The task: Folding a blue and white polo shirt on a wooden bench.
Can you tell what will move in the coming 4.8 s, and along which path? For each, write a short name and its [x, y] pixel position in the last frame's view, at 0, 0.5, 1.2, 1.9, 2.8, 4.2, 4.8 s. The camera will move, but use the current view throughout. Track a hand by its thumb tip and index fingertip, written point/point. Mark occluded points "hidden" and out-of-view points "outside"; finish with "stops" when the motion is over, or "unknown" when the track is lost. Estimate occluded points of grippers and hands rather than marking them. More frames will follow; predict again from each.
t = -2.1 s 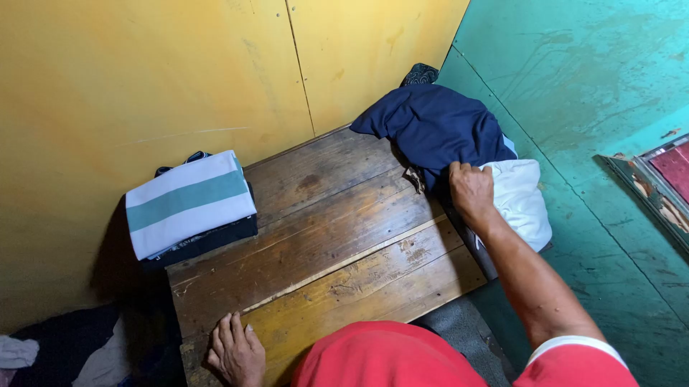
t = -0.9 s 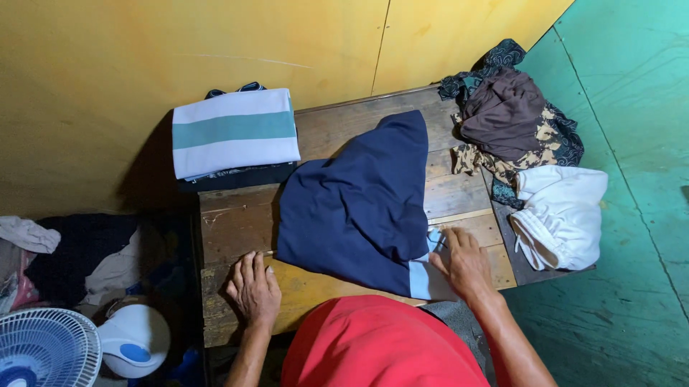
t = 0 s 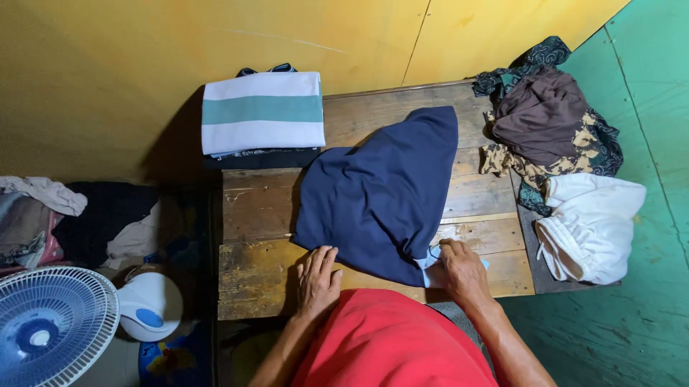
navy, light blue and white polo shirt: [380, 200] [375, 198] [361, 193] [342, 220] [366, 229] [380, 222] [378, 229]
left hand: [339, 269]/[336, 248] [337, 280]/[327, 252] [343, 288]/[350, 264] [289, 315]/[299, 279] [270, 207]/[248, 184] [307, 262]/[287, 245] [288, 253]/[278, 243]
right hand: [444, 266]/[440, 250] [407, 262]/[418, 258] [355, 281]/[351, 278] [426, 228]/[421, 213] [462, 183]/[478, 156] [448, 226]/[460, 203] [452, 216]/[458, 195]

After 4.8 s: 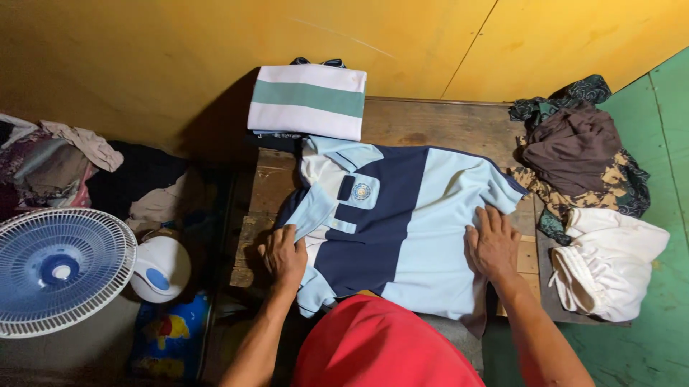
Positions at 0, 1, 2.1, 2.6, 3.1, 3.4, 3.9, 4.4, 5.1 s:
left hand: [302, 237]/[295, 226] [275, 247]/[258, 237] [335, 212]/[322, 197] [311, 228]/[300, 216] [324, 296]/[319, 286] [321, 317]/[321, 315] [306, 284]/[310, 289] [281, 292]/[273, 287] [298, 275]/[298, 284]
right hand: [468, 228]/[477, 210] [470, 229]/[481, 208] [477, 226]/[487, 206] [477, 222]/[486, 200] [480, 220]/[490, 198] [480, 218]/[492, 198] [478, 221]/[490, 200] [473, 216]/[488, 197] [337, 173]/[331, 140]

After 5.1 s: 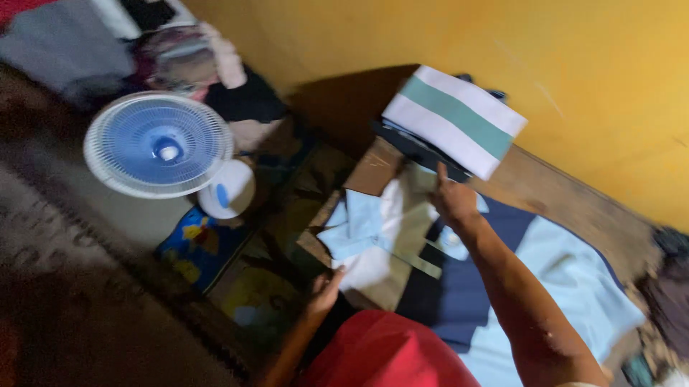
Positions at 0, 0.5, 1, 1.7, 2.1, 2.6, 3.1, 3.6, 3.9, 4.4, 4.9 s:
navy, light blue and white polo shirt: [468, 271] [460, 259] [451, 260] [461, 263] [468, 261] [464, 259] [463, 259] [466, 259] [471, 257] [473, 255] [468, 259]
left hand: [344, 270]/[338, 277] [343, 274]/[336, 280] [343, 247]/[335, 229] [333, 221]/[329, 225] [347, 228]/[335, 211] [382, 244]/[370, 226] stops
right hand: [432, 198]/[443, 164] [454, 117]/[454, 132] [410, 189]/[424, 163] [506, 299]/[533, 287] [606, 286]/[614, 286] [560, 286]/[571, 281] [587, 267]/[610, 263] [646, 238]/[668, 251] [535, 277]/[563, 265] [541, 293]/[565, 283] [529, 314]/[557, 304]

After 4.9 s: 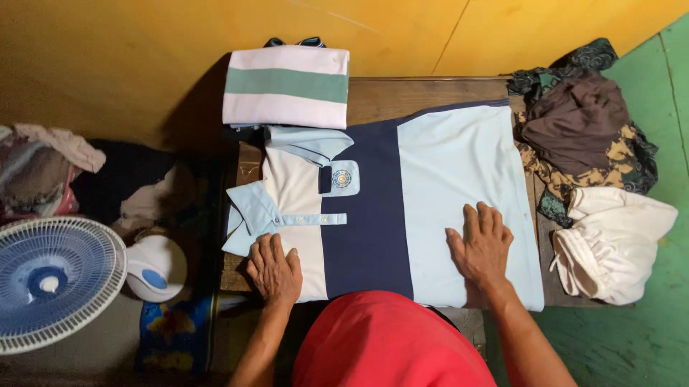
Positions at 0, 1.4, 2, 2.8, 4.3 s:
navy, light blue and white polo shirt: [377, 213] [383, 209] [388, 208] [391, 211] [394, 212]
left hand: [295, 249]/[277, 234] [293, 250]/[278, 230] [269, 250]/[246, 234] [292, 304]/[290, 307] [329, 323]/[330, 321]
right hand: [447, 231]/[466, 208] [493, 243]/[517, 225] [500, 243]/[523, 226] [501, 250]/[523, 233] [506, 248]/[524, 232]

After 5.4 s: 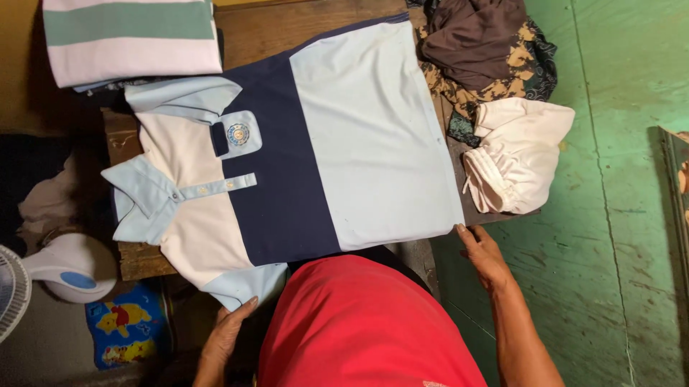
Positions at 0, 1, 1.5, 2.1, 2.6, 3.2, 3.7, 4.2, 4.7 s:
left hand: [252, 303]/[252, 297] [192, 283]/[204, 274] [194, 254]/[212, 248] [181, 241]/[188, 227] [218, 219]/[185, 192] [176, 203]/[163, 200] [164, 206]/[167, 208] [163, 207]/[159, 204] [203, 258]/[169, 253]
right hand: [460, 228]/[460, 229] [466, 202]/[463, 201] [449, 196]/[447, 191] [443, 195]/[443, 182] [443, 202]/[442, 188] [444, 182]/[454, 173] [448, 165]/[456, 164] [435, 150]/[446, 141] [415, 185]/[433, 167]

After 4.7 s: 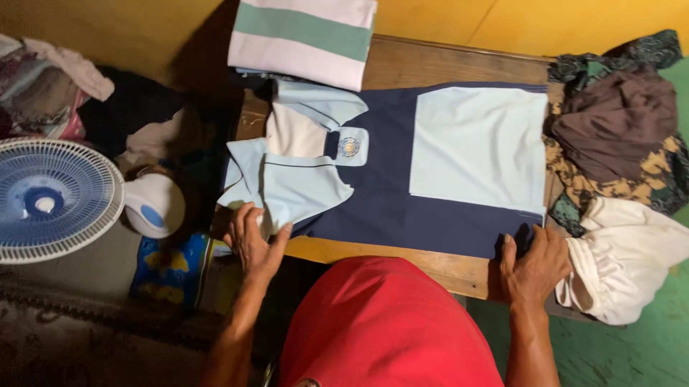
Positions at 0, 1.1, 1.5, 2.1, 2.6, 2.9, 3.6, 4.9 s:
left hand: [291, 228]/[265, 212] [251, 237]/[244, 245] [246, 234]/[233, 226] [318, 182]/[328, 158] [340, 178]/[347, 177] [326, 179]/[325, 161] [274, 238]/[257, 233] [332, 190]/[316, 171]
right hand: [508, 237]/[535, 227] [501, 245]/[522, 234] [499, 240]/[519, 229] [471, 228]/[488, 218] [473, 228]/[490, 218] [473, 228]/[490, 217] [473, 230]/[489, 220] [472, 229]/[493, 214]

